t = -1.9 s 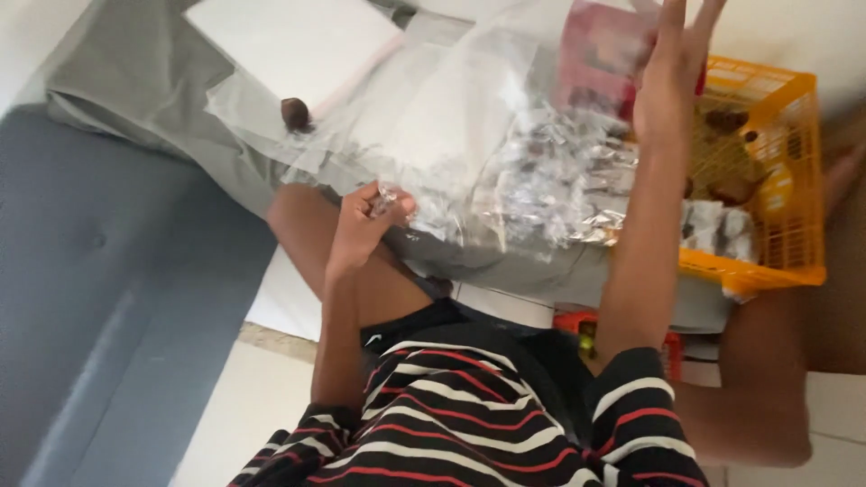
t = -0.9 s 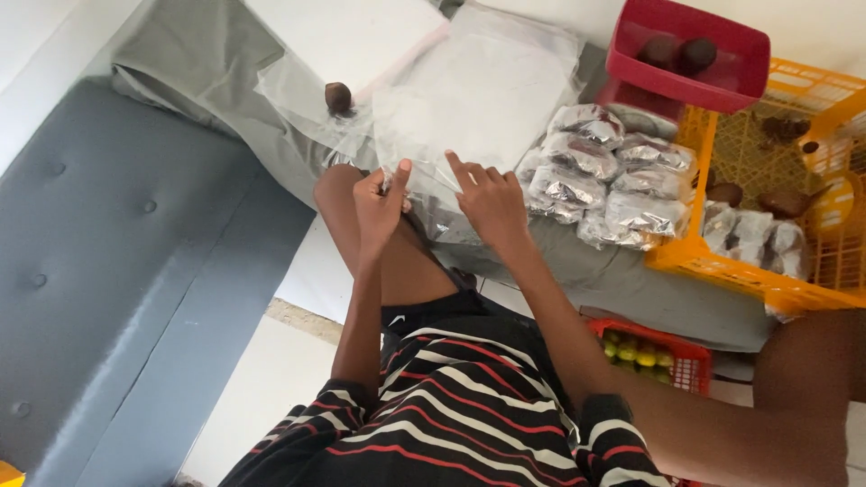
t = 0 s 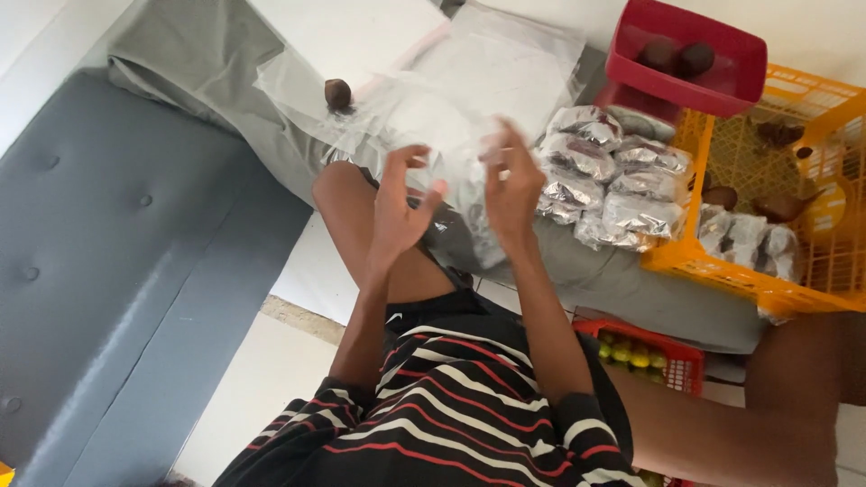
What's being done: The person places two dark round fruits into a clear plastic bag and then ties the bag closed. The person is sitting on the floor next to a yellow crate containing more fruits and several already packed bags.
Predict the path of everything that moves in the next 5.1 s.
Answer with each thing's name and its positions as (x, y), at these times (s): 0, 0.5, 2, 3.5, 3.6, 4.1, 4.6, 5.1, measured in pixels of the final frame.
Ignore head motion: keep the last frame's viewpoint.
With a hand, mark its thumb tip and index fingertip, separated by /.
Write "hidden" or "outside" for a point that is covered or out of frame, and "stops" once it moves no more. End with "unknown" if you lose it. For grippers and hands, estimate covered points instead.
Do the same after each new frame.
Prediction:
clear plastic bag: (447, 169) (481, 176) (477, 184) (473, 180) (473, 186) (463, 208) (474, 225) (489, 217)
left hand: (446, 180)/(427, 148) (438, 178)/(389, 126) (439, 212)/(408, 139) (396, 159)/(391, 143) (394, 160)/(398, 150) (398, 168)/(403, 181) (391, 177)/(399, 189) (389, 170)/(398, 176)
right hand: (495, 150)/(486, 139) (540, 176)/(617, 167) (550, 178)/(560, 179) (558, 185)/(561, 167) (553, 183)/(552, 168) (545, 199)/(535, 193) (561, 220)/(551, 205) (582, 206)/(575, 189)

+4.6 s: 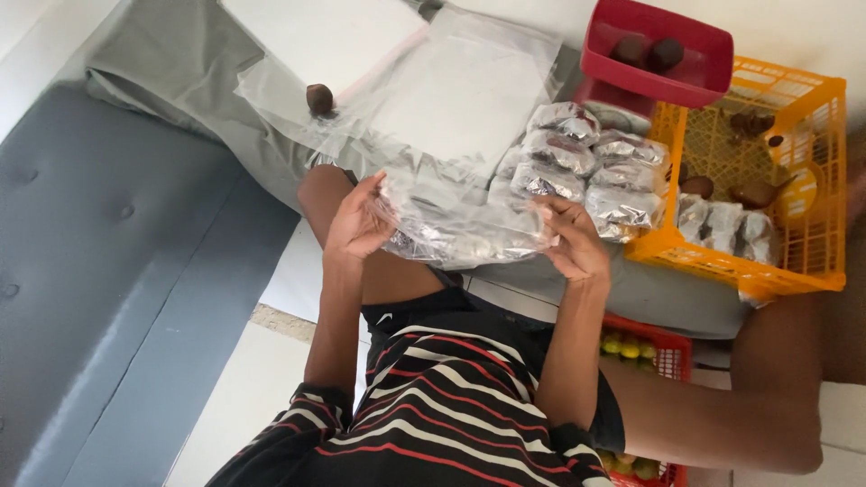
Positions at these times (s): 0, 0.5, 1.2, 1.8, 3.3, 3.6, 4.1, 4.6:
clear plastic bag: (460, 223) (474, 214) (465, 189) (463, 189) (464, 181) (459, 188) (448, 200) (457, 211)
left hand: (376, 179)/(384, 191) (373, 171)/(383, 177) (416, 206)/(394, 192) (408, 192)/(396, 175) (398, 181)/(392, 163) (391, 181)/(393, 169) (376, 178)/(383, 186) (383, 180)/(386, 189)
right hand: (545, 215)/(535, 201) (564, 200)/(557, 183) (510, 205)/(531, 181) (521, 194)/(541, 175) (537, 184)/(547, 169) (530, 186)/(538, 173) (522, 191)/(520, 188) (539, 206)/(534, 207)

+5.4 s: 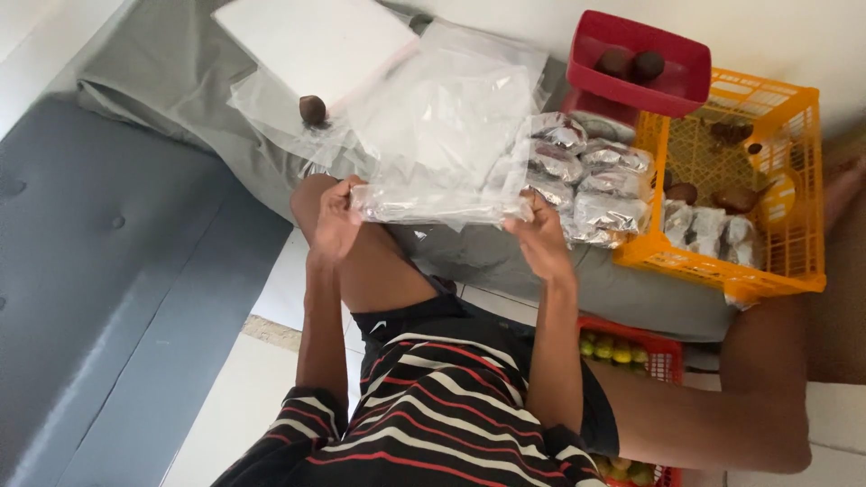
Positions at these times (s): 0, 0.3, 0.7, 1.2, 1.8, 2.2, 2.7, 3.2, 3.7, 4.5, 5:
clear plastic bag: (442, 200) (449, 193) (456, 192) (453, 183) (456, 184) (456, 187) (446, 201) (453, 216) (447, 209) stops
left hand: (364, 215)/(364, 198) (396, 202)/(380, 201) (382, 198)/(374, 170) (380, 186)/(367, 163) (394, 186)/(390, 171) (391, 185)/(394, 178) (389, 183)/(394, 192) (388, 190)/(392, 197) (382, 200)/(370, 198) (388, 194)/(380, 180) (388, 215)/(388, 161)
right hand: (501, 226)/(516, 213) (514, 201)/(523, 206) (519, 207)/(562, 176) (524, 191)/(538, 182) (518, 194)/(526, 178) (513, 194)/(516, 178) (507, 197)/(510, 190) (526, 210)/(519, 209) (520, 225)/(517, 203) (513, 206)/(507, 175) (500, 217)/(498, 186)

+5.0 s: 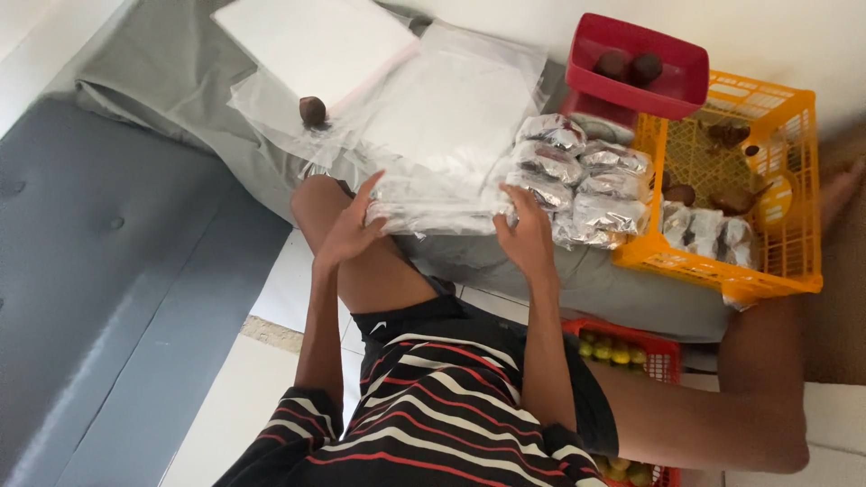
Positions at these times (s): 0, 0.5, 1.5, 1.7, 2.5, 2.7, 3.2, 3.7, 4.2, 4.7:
clear plastic bag: (440, 207) (452, 184) (459, 173) (456, 179) (453, 211) (455, 219) (459, 218) (451, 225) (442, 221) (454, 205)
left hand: (387, 216)/(387, 162) (381, 192)/(361, 143) (387, 181)/(378, 160) (385, 183)/(380, 165) (398, 187)/(404, 192) (397, 187)/(408, 192) (384, 192)/(387, 206) (371, 181)/(367, 209) (386, 192)/(378, 199) (385, 186)/(392, 171)
right hand: (498, 218)/(497, 187) (525, 202)/(543, 158) (529, 195)/(546, 178) (524, 192)/(540, 176) (518, 203)/(514, 205) (519, 203)/(512, 214) (532, 218)/(530, 221) (535, 197)/(523, 215) (506, 217)/(508, 190) (521, 215)/(542, 160)

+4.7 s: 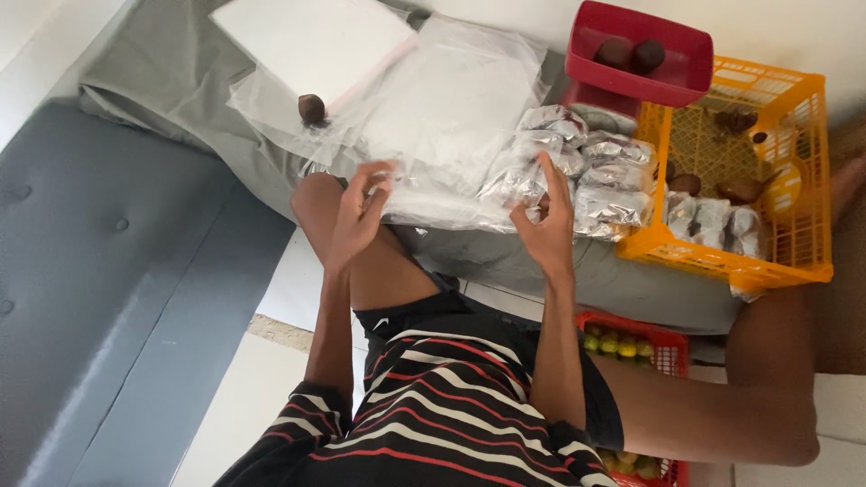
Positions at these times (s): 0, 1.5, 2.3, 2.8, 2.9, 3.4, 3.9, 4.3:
clear plastic bag: (453, 200) (454, 230) (450, 233) (454, 198) (452, 196) (456, 179) (467, 175) (470, 176)
left hand: (383, 183)/(390, 167) (390, 223)/(380, 152) (376, 226)/(366, 154) (381, 205)/(359, 139) (373, 197)/(352, 133) (375, 171)/(338, 133) (405, 179)/(381, 146) (393, 173)/(373, 154)
right hand: (521, 210)/(541, 153) (565, 183)/(589, 172) (567, 195)/(569, 195) (563, 212)/(587, 167) (520, 233)/(560, 168) (532, 198)/(551, 180) (543, 194)/(554, 193) (548, 191)/(568, 175)

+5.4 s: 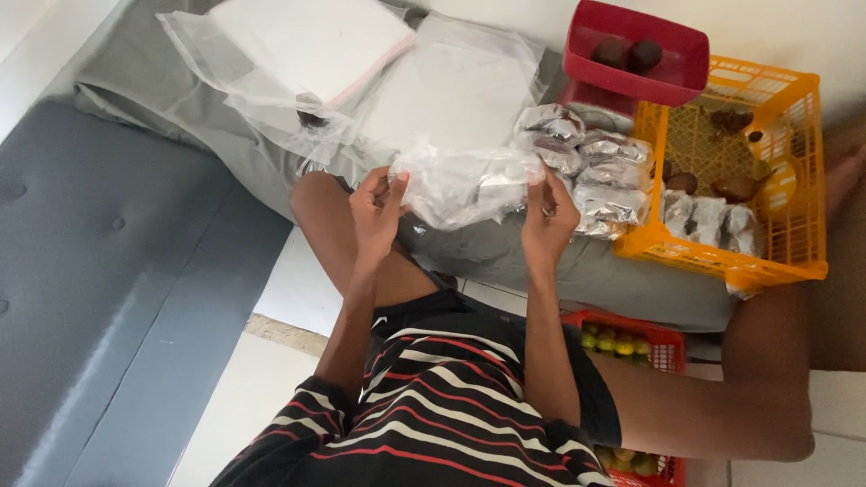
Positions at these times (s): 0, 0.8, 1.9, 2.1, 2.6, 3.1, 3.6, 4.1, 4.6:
clear plastic bag: (464, 183) (455, 203) (449, 197) (457, 195) (459, 192) (462, 201) (461, 194) (466, 173) (475, 176)
left hand: (400, 177)/(401, 172) (368, 173)/(375, 183) (383, 174)/(353, 153) (391, 178)/(387, 164) (396, 186)/(379, 143) (393, 182)/(373, 138) (394, 178)/(383, 146) (405, 193)/(371, 137) (422, 203)/(412, 152)
right hand: (539, 183)/(544, 169) (545, 203)/(533, 202) (521, 195)/(533, 166) (530, 193)/(554, 158) (535, 194)/(559, 158) (528, 189)/(552, 153) (526, 193)/(559, 153) (531, 205)/(566, 151) (533, 196)/(559, 165)

